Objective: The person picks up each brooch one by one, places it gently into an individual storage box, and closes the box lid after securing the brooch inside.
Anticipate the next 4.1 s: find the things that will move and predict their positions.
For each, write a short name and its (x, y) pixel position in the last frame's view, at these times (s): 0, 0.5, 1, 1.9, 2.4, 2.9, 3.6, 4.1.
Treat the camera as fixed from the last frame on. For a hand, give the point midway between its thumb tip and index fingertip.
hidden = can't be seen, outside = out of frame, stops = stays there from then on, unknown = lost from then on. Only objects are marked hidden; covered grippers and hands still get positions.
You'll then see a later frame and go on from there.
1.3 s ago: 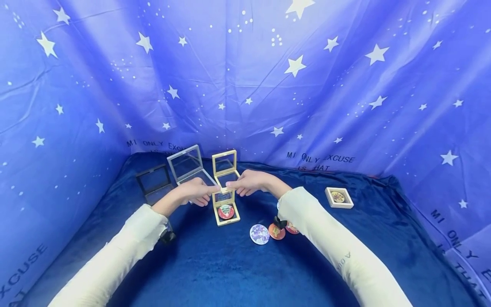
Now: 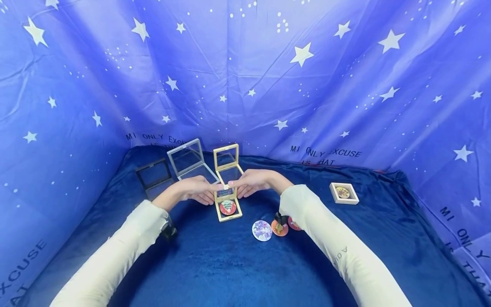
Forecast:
left hand: (226, 192) (227, 196) (229, 200) (227, 211) (228, 215) stops
right hand: (237, 189) (238, 191) (239, 195) (239, 202) (239, 207) (239, 211) stops

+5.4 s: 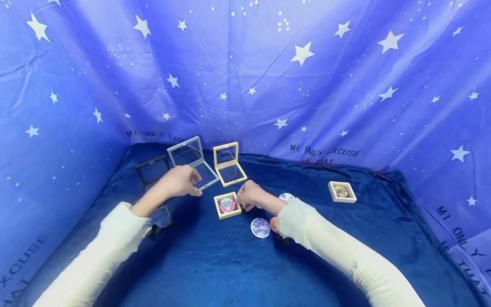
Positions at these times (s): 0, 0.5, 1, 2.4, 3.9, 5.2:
small cream display box: (228, 206) (227, 206) (227, 206) (232, 201) (312, 179) (313, 183)
red and green round brooch: (228, 205) (227, 205) (227, 205) (231, 200) (312, 178) (313, 183)
small black display box: (158, 217) (158, 217) (155, 214) (169, 215) (224, 204) (227, 201)
left hand: (207, 188) (167, 189) (151, 198) (161, 197) (225, 187) (230, 186)
right hand: (243, 202) (242, 203) (242, 203) (245, 198) (331, 181) (332, 185)

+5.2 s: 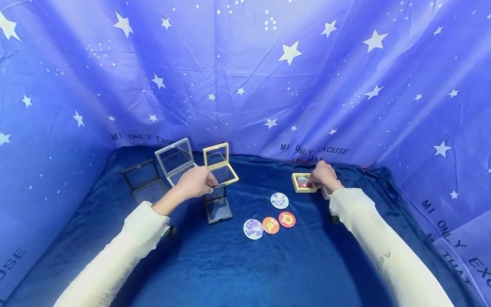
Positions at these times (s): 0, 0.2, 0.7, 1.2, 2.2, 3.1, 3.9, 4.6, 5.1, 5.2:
orange round brooch: (271, 225) (271, 225) (271, 225) (271, 225) (270, 224) (268, 219) (238, 201) (220, 206) stops
right hand: (322, 183) (322, 184) (321, 177) (296, 174) (275, 227) (273, 223) (244, 205) (229, 211) (226, 212) (225, 213)

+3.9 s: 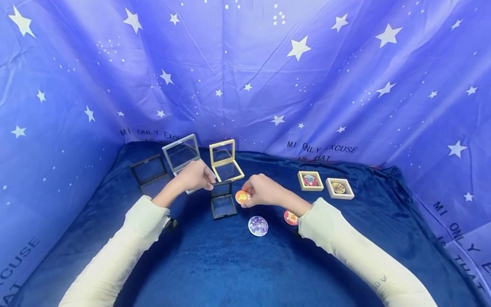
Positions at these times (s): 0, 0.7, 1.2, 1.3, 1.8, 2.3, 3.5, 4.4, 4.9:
orange round brooch: (243, 198) (226, 202) (224, 203) stops
right hand: (249, 202) (234, 207) (231, 208) (230, 209) (228, 209) (226, 209) (227, 210) (239, 178) (234, 181)

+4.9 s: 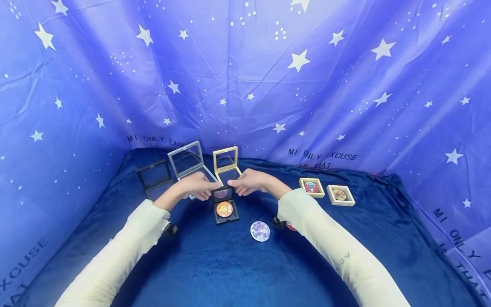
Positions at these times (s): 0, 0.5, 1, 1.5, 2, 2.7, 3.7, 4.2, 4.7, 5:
left hand: (222, 189) (224, 190) (223, 193) (224, 194) (224, 197) (223, 201) (224, 215) stops
right hand: (237, 187) (235, 189) (235, 190) (235, 191) (235, 192) (237, 199) (237, 208) (236, 211) stops

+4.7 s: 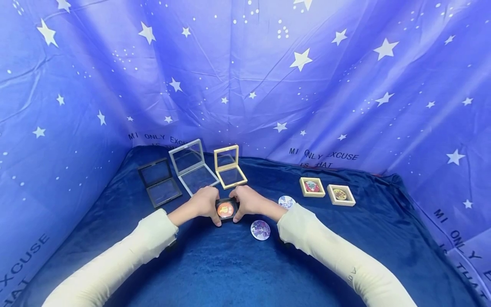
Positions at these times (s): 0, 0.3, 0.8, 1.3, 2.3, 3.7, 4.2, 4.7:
small black display box: (226, 210) (227, 210) (226, 210) (226, 210) (227, 210) (226, 209) (232, 206) (262, 175)
orange round brooch: (226, 210) (225, 210) (225, 210) (225, 210) (225, 210) (226, 209) (232, 205) (262, 174)
left hand: (226, 215) (226, 216) (225, 217) (225, 218) (224, 218) (219, 148) (221, 151) (222, 151)
right hand: (237, 212) (237, 211) (237, 212) (238, 213) (240, 204) (241, 210) (246, 202) (276, 173)

